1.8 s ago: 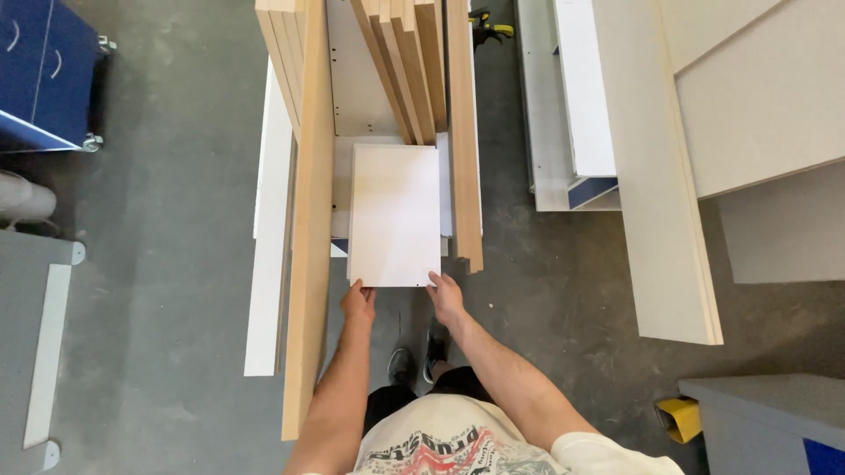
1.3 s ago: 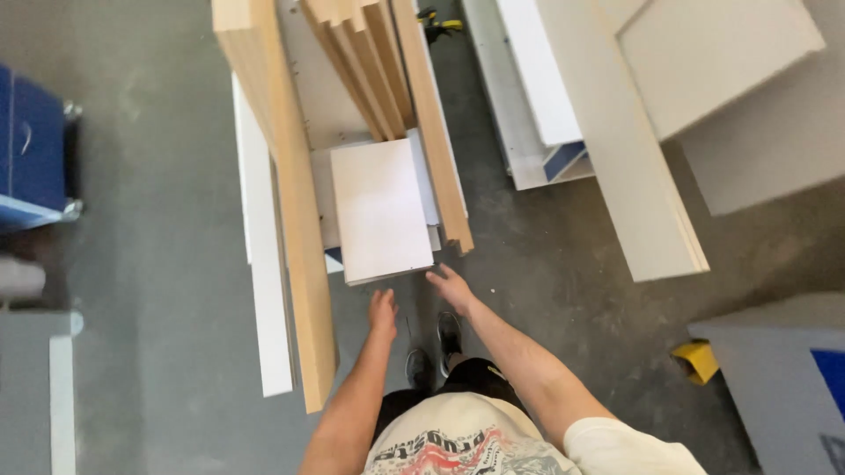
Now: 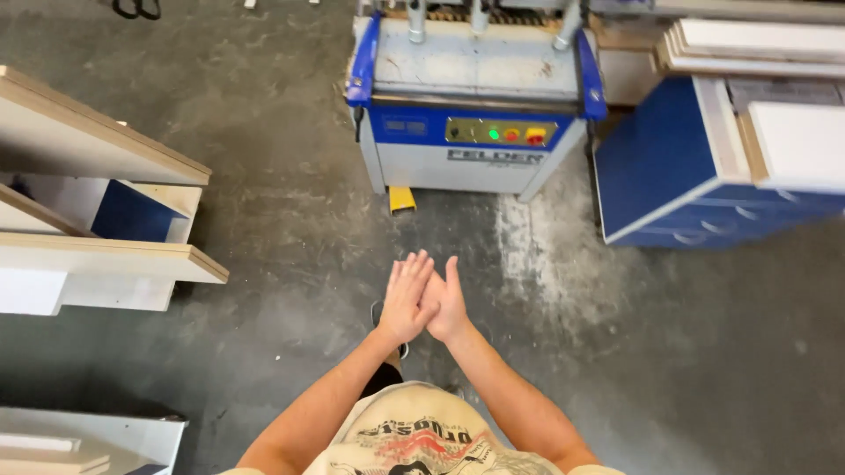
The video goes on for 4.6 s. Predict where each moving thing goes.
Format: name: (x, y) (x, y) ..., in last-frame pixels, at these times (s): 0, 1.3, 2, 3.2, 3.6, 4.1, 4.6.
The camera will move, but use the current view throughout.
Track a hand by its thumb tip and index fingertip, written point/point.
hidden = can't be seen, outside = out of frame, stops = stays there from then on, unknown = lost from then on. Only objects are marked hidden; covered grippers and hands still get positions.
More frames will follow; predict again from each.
left hand: (439, 303)/(430, 261) outside outside outside outside outside outside
right hand: (455, 256)/(407, 254) outside outside outside outside outside outside

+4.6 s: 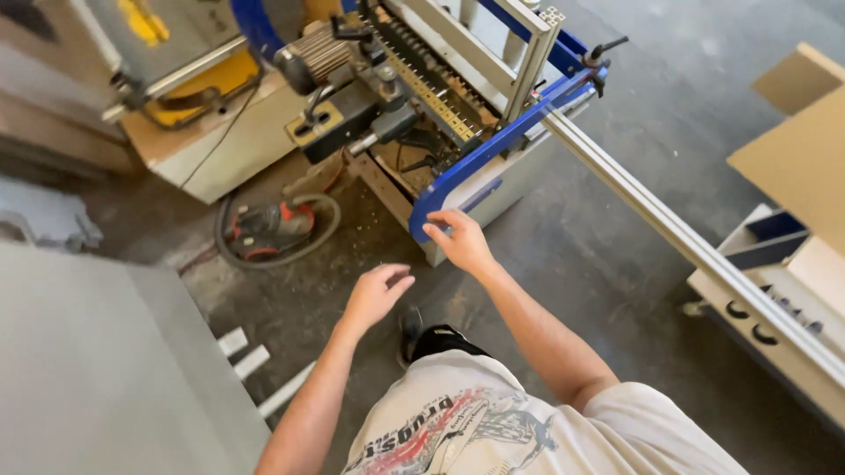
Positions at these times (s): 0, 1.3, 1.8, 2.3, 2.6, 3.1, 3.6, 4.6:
left hand: (411, 278)/(409, 269) (474, 149)/(471, 139) (472, 134)/(466, 137) (459, 93)/(459, 91) outside outside (362, 10)/(361, 9) (361, 8)/(360, 20)
right hand: (424, 227)/(427, 218) (481, 120)/(483, 131) (477, 122)/(483, 130) (465, 86)/(473, 86) outside outside outside/(370, 11) (362, 12)/(368, 23)

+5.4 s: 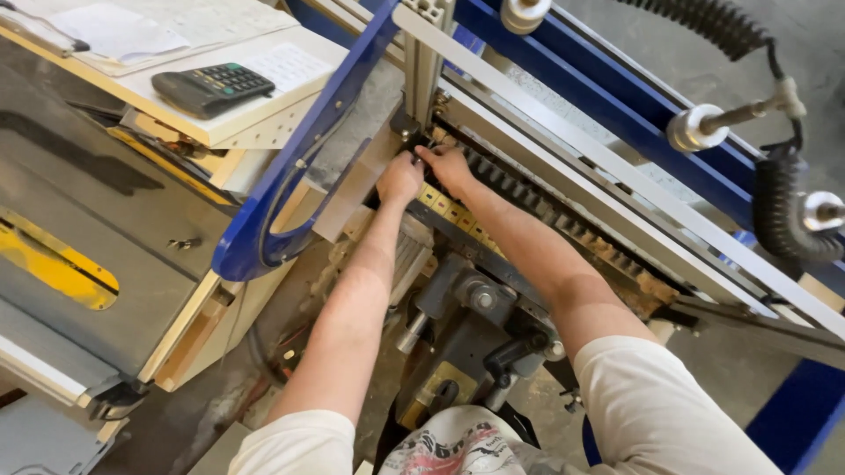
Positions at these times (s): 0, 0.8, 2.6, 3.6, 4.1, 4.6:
metal drill bit: (619, 288) (619, 288) (597, 254) (503, 195) stops
left hand: (422, 161)/(417, 163) (665, 400)/(655, 391) outside (501, 207)/(486, 207) (505, 211)/(484, 207) (498, 204)/(483, 203)
right hand: (416, 151)/(423, 162) (621, 277)/(621, 278) (581, 259)/(585, 263) (502, 189)/(500, 197) (491, 191)/(499, 203) (490, 193)/(497, 205)

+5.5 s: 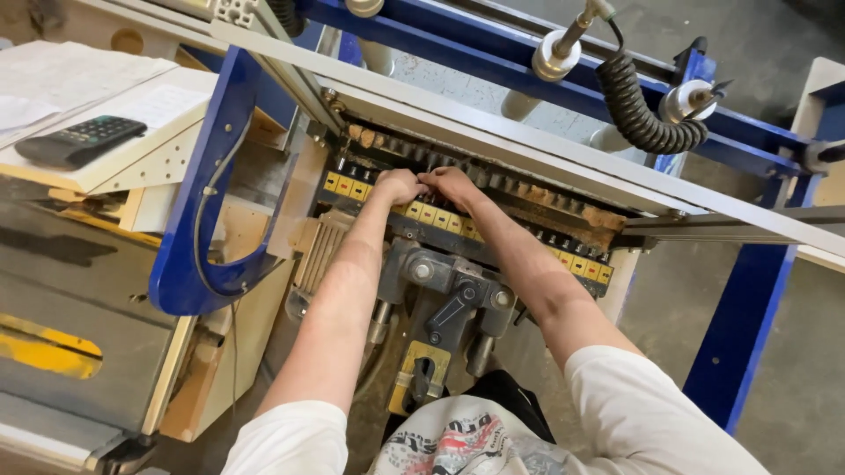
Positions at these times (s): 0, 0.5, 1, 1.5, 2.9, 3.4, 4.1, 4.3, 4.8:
left hand: (427, 187)/(414, 191) (422, 173)/(417, 163) outside outside outside outside outside outside outside
right hand: (417, 175)/(424, 185) (542, 213)/(533, 211) outside/(796, 454) outside outside outside outside outside outside

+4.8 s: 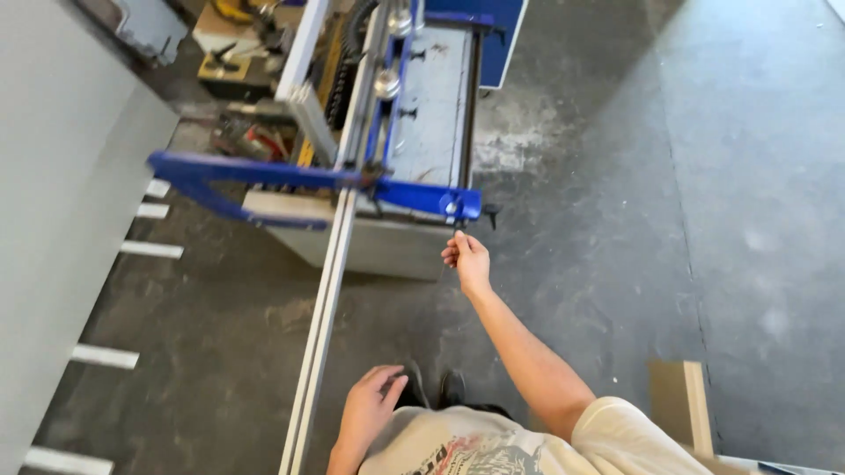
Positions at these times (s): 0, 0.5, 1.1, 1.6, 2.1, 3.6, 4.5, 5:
white rectangular panel: hidden hidden outside outside outside (521, 2) (503, 104) (539, 117)
left hand: (402, 380)/(402, 370) (476, 210)/(478, 209) (607, 75)/(604, 79) outside outside outside (541, 80)/(545, 93) (563, 105)/(567, 110)
right hand: (457, 236)/(450, 246) (556, 162)/(554, 166) (638, 72)/(634, 81) outside outside outside (536, 35)/(534, 48) (549, 49)/(550, 62)

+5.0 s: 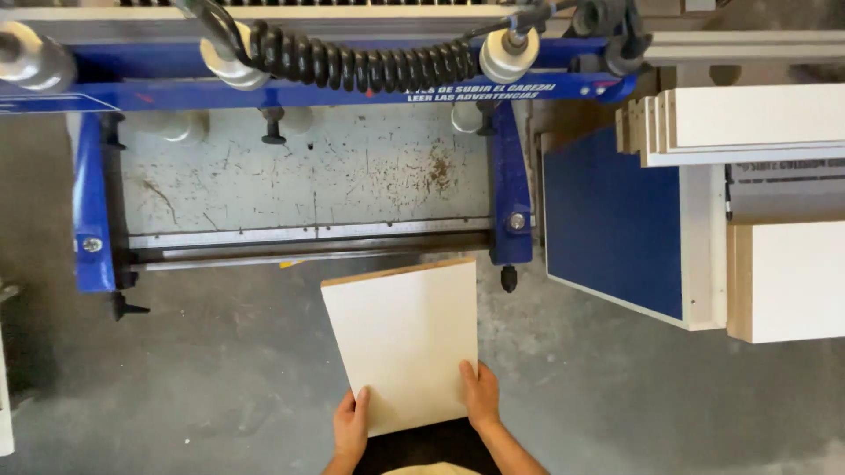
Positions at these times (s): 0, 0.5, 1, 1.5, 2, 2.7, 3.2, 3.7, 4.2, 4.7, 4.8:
white rectangular panel: (404, 347) (408, 365) (410, 277) (419, 226) (418, 175) (419, 174) (424, 175) (427, 196) (426, 213) (421, 210) (419, 205)
left hand: (363, 393)/(370, 398) (365, 397)/(371, 397) (358, 321)/(366, 336) (368, 268)/(358, 274) (370, 214)/(352, 195) (366, 168)/(357, 155) (363, 173)/(355, 156) (403, 162)/(372, 157) (399, 141)/(372, 110) (404, 105)/(366, 95) (407, 127)/(373, 105)
right hand: (464, 364)/(458, 365) (463, 374)/(457, 375) (461, 317)/(463, 319) (445, 339)/(467, 292) (445, 288)/(450, 247) (446, 273)/(451, 225) (439, 273)/(448, 219) (448, 271)/(449, 215) (445, 265)/(447, 224) (444, 358)/(447, 318) (446, 341)/(452, 302)

